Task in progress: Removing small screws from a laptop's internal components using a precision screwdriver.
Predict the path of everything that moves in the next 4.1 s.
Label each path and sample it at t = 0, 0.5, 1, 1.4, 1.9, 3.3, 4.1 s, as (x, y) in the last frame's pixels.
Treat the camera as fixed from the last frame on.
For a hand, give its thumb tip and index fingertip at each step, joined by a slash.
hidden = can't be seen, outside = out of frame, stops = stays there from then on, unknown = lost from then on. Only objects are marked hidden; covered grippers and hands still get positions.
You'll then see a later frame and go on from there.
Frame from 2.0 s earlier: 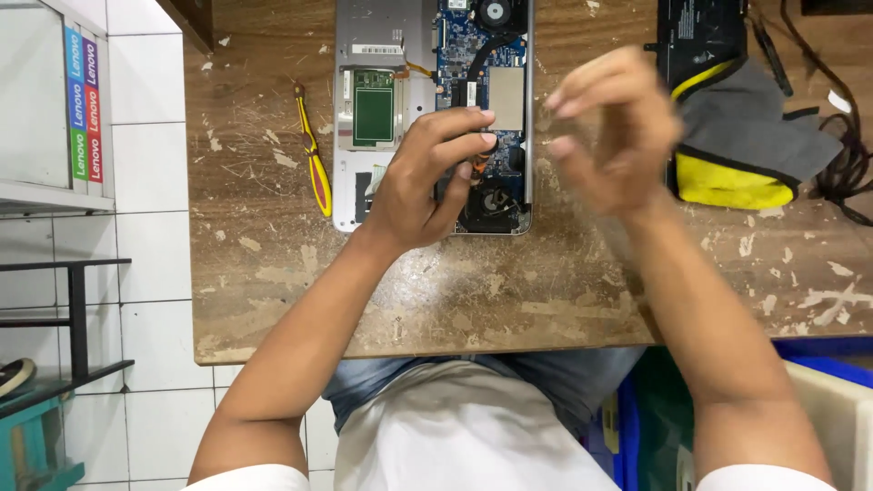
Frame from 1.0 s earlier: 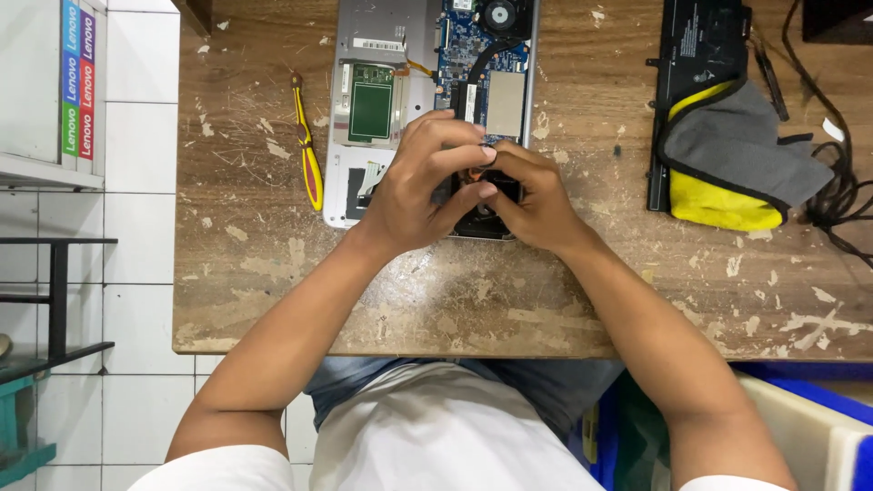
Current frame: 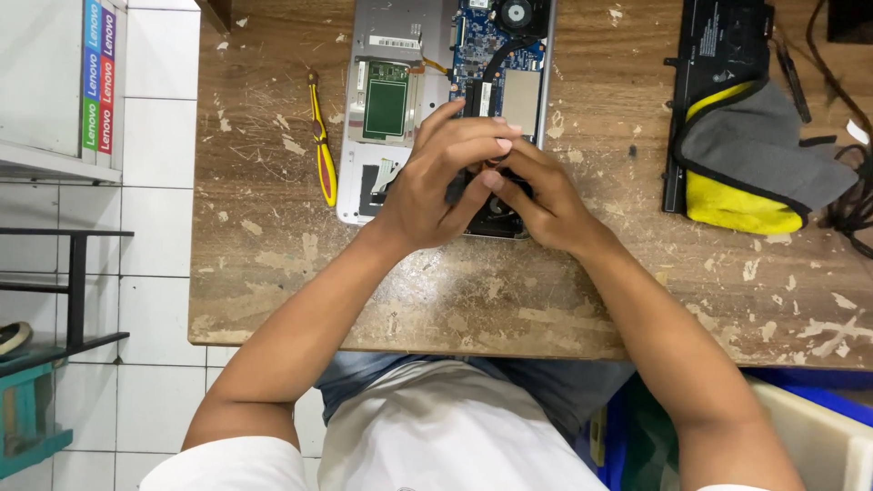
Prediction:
orange and black precision screwdriver: (490, 164) (490, 165) (493, 160) (493, 168) (498, 163) (492, 151) (464, 122)
left hand: (505, 179)/(512, 147) (509, 180)/(513, 146) (508, 179)/(511, 154) (503, 181)/(509, 155) (502, 179)/(514, 151) (484, 162)/(495, 149) (455, 135)/(482, 96)
right hand: (488, 177)/(477, 169) (487, 176)/(476, 167) (483, 182)/(469, 171) (487, 181)/(476, 174) (490, 180)/(474, 175) (455, 163)/(447, 160) (450, 156)/(446, 143)

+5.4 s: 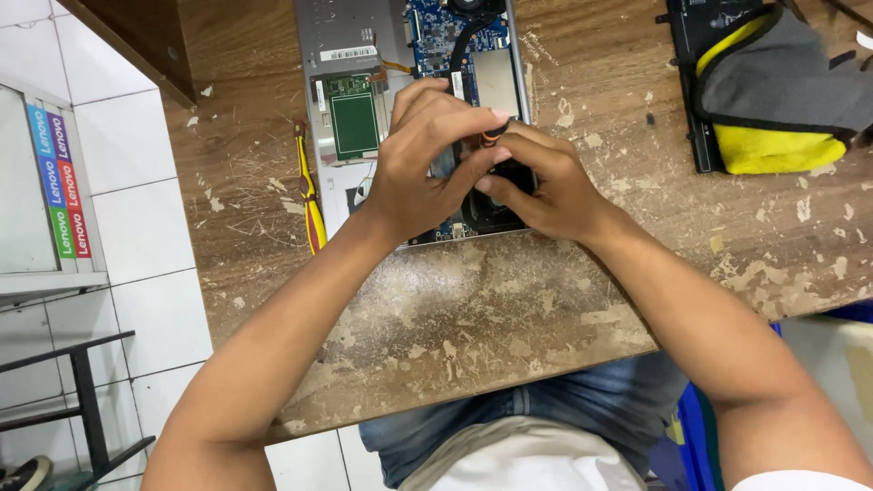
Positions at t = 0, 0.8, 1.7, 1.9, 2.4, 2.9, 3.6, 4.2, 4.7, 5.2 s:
orange and black precision screwdriver: (490, 140) (488, 147) (492, 148) (492, 143) (491, 142) (495, 147) (496, 172) (498, 171) (504, 169) (506, 171)
left hand: (505, 150)/(500, 123) (489, 156)/(500, 134) (505, 167)/(503, 129) (499, 159)/(504, 125) (496, 154)/(503, 121) (496, 159)/(507, 127) (520, 189)/(519, 151) (518, 186)/(521, 151) (516, 183)/(523, 157) (511, 183)/(523, 158)
right hand: (479, 175)/(476, 166) (483, 169)/(474, 157) (477, 173)/(474, 159) (466, 175)/(463, 157) (471, 185)/(472, 168) (468, 190)/(470, 169) (481, 187)/(481, 187) (493, 190)/(475, 176) stops

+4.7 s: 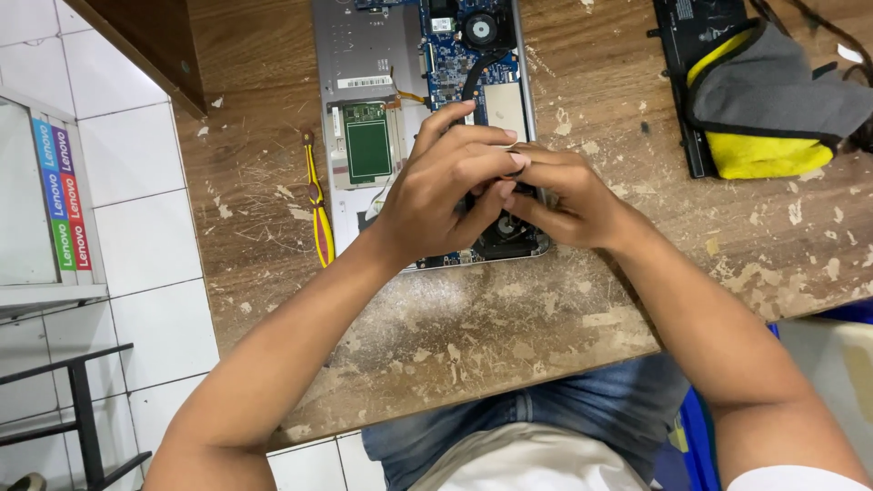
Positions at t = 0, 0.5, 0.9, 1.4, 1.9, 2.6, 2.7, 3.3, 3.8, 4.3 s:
orange and black precision screwdriver: (506, 177) (509, 179) (508, 180) (511, 180) (506, 186) (507, 187) (510, 182) (500, 192) stops

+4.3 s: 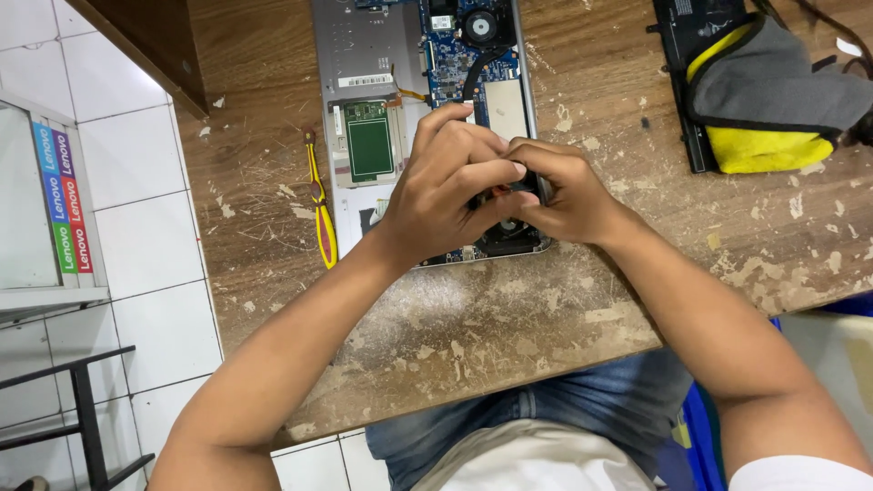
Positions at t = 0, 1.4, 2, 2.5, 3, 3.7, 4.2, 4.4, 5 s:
orange and black precision screwdriver: (502, 188) (511, 178) (525, 155) (579, 115) (576, 116) (551, 136) (552, 139) (547, 145) (557, 144)
left hand: (528, 192)/(525, 170) (530, 189)/(533, 160) (510, 169)/(520, 103) (541, 204)/(515, 194) (538, 203)/(506, 211) (539, 198)/(503, 206) (549, 229)/(484, 217) (524, 269)/(499, 182) (517, 248)/(500, 181)
right hand: (494, 198)/(491, 182) (493, 202)/(493, 182) (505, 183)/(499, 150) (554, 134)/(554, 125) (549, 129)/(553, 130) (518, 156)/(537, 148) (519, 157)/(538, 149) (515, 158)/(530, 152) (525, 155)/(539, 151)

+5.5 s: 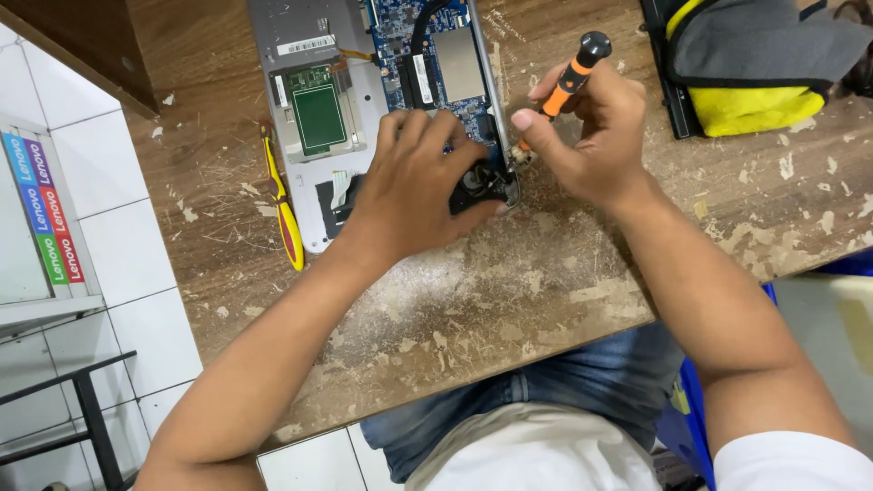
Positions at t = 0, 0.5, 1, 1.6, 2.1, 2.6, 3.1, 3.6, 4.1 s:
orange and black precision screwdriver: (557, 100) (530, 134) (576, 136) (562, 145) (552, 151) (549, 152) (545, 153) (545, 148) (531, 159)
left hand: (500, 208)/(479, 156) (487, 169)/(483, 161) (496, 163)/(494, 154) (493, 158)/(489, 155) (492, 155)/(487, 153) (495, 155)/(485, 155) (495, 160)/(486, 154) (497, 165)/(487, 154) (504, 191)/(495, 165)
right hand: (516, 113)/(535, 99) (493, 149)/(522, 140) (548, 144)/(557, 135) (529, 159)/(540, 135) (521, 166)/(533, 140) (517, 167)/(529, 142) (511, 167)/(527, 145) (508, 164)/(528, 145) (496, 173)/(510, 162)

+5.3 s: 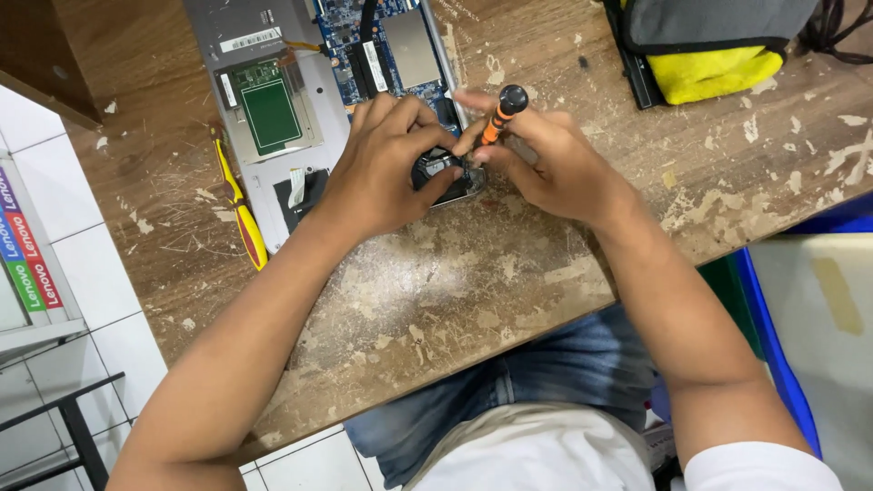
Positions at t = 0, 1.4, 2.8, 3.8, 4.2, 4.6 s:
orange and black precision screwdriver: (492, 131) (486, 129) (482, 132) (488, 131) (483, 143) (476, 149)
left hand: (462, 178)/(457, 149) (445, 172)/(447, 155) (455, 181)/(455, 148) (457, 181)/(454, 146) (461, 194)/(458, 146) (471, 188)/(465, 119)
right hand: (475, 156)/(465, 124) (494, 158)/(492, 99) (467, 155)/(478, 105) (471, 147)/(489, 98) (471, 160)/(485, 113) (466, 169)/(485, 109)

